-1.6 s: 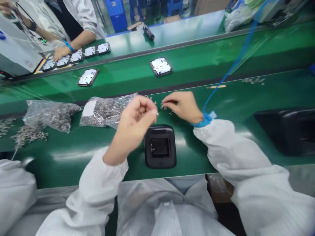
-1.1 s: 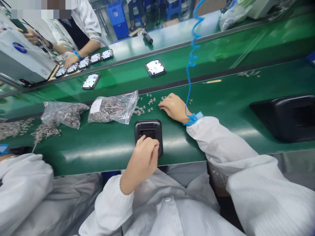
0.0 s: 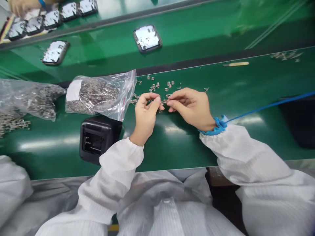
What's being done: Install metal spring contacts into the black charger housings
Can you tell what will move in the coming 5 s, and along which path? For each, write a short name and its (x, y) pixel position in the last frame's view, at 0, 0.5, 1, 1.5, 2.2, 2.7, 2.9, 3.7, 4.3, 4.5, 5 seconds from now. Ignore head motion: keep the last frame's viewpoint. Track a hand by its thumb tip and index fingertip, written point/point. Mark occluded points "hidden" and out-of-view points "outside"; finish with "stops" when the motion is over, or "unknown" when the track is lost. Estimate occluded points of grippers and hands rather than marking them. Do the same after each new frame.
tangled metal spring contacts: (164, 102) (168, 99) (167, 103) (166, 103) (167, 103) (167, 103) (167, 102) (166, 101) (170, 99) (167, 102) (168, 100)
left hand: (161, 97)/(157, 97) (164, 103)/(163, 103) (164, 105)/(167, 106) (161, 105)/(164, 108) (167, 107)/(164, 103) (163, 104)/(162, 102) (162, 105)/(163, 103) (157, 103)/(163, 102) (155, 105)/(159, 103) (161, 107)/(163, 102) (166, 104)/(166, 101)
right hand: (166, 102)/(169, 100) (175, 94)/(179, 97) (164, 106)/(173, 105) (168, 102)/(172, 103) (171, 100)/(171, 104) (171, 102)/(170, 104) (169, 101)/(171, 101) (166, 104)/(172, 102) (168, 102)/(175, 97) (167, 103)/(172, 100) (169, 102)/(171, 99)

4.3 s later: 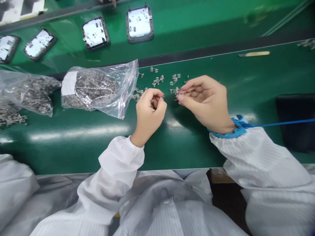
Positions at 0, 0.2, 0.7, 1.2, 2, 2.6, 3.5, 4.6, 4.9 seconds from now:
black charger housing: (297, 122) (297, 122) (297, 122) (297, 122) (297, 122) (297, 122) (206, 136) (197, 140) (196, 140)
metal spring contact: hidden hidden hidden hidden (185, 92) (235, 98) (233, 129) (208, 135) (211, 137)
left hand: (160, 101)/(164, 99) (166, 103)/(168, 98) (172, 101)/(172, 97) (170, 101)/(177, 101) (183, 115)/(181, 119) (175, 110)/(174, 108) (212, 181)/(222, 150) (221, 198)/(207, 152) (219, 188)/(207, 152)
right hand: (175, 98)/(183, 92) (174, 99)/(180, 96) (176, 98)/(179, 95) (176, 99)/(177, 101) (195, 77)/(199, 78) (257, 91)/(252, 92) (246, 133)/(235, 130) (217, 139)/(208, 134) (224, 140)/(214, 135)

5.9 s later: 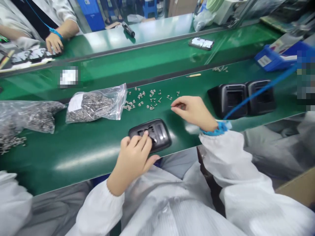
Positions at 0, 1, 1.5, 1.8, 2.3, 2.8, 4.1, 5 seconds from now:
black charger housing: (150, 137) (90, 143) stops
black charger housing: (230, 100) (226, 96) (192, 109) (180, 115) (171, 120) (169, 119) (159, 137) (117, 146)
metal spring contact: (171, 107) (220, 97) (191, 106) (178, 108) (171, 112) (171, 112) hidden hidden
left hand: (159, 154)/(151, 140) (177, 121)/(174, 124) (182, 132)/(186, 126) (185, 136)/(182, 125) (183, 133)/(173, 128) (185, 137)/(176, 129) (172, 165)/(167, 145) (123, 161)/(121, 146)
right hand: (174, 108)/(172, 108) (224, 97)/(221, 97) (198, 104)/(195, 106) (183, 104)/(181, 108) (174, 108)/(172, 113) (173, 110)/(171, 114) (164, 104)/(162, 102) (162, 102)/(158, 103)

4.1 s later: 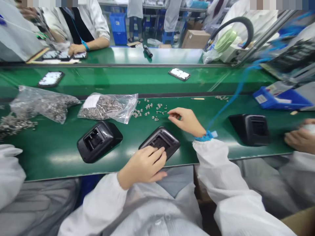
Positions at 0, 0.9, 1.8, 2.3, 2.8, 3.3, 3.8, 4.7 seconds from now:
black charger housing: (160, 145) (119, 146) (100, 136) stops
black charger housing: (251, 129) (251, 129) (194, 131) (184, 134) (182, 136) (181, 136) (181, 136) (185, 137)
metal spring contact: hidden (164, 112) (197, 121) (184, 128) (181, 128) (181, 128) (182, 129) hidden
left hand: (169, 174)/(166, 154) (123, 162)/(124, 147) (183, 152)/(182, 145) (184, 155)/(185, 138) (185, 153)/(183, 139) (185, 153)/(180, 143) (186, 156)/(183, 143) (184, 156)/(184, 141)
right hand: (169, 117)/(167, 115) (167, 115)/(164, 114) (203, 122)/(201, 123) (189, 126)/(187, 128) (184, 126)/(182, 129) (185, 126)/(184, 129) (185, 126)/(184, 129) (194, 121)/(192, 121)

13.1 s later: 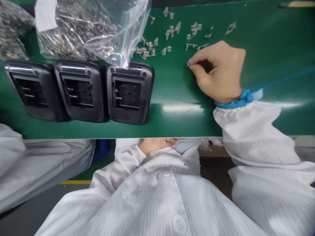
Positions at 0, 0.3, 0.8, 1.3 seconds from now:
metal spring contact: (188, 64) (189, 60) (185, 66) (212, 42)
left hand: (167, 126)/(174, 134) (165, 127)/(171, 136) (163, 125)/(171, 134) (189, 150)/(182, 154)
right hand: (193, 66)/(189, 68) (190, 65)/(188, 66) (189, 68)/(187, 69) (212, 46)/(221, 22)

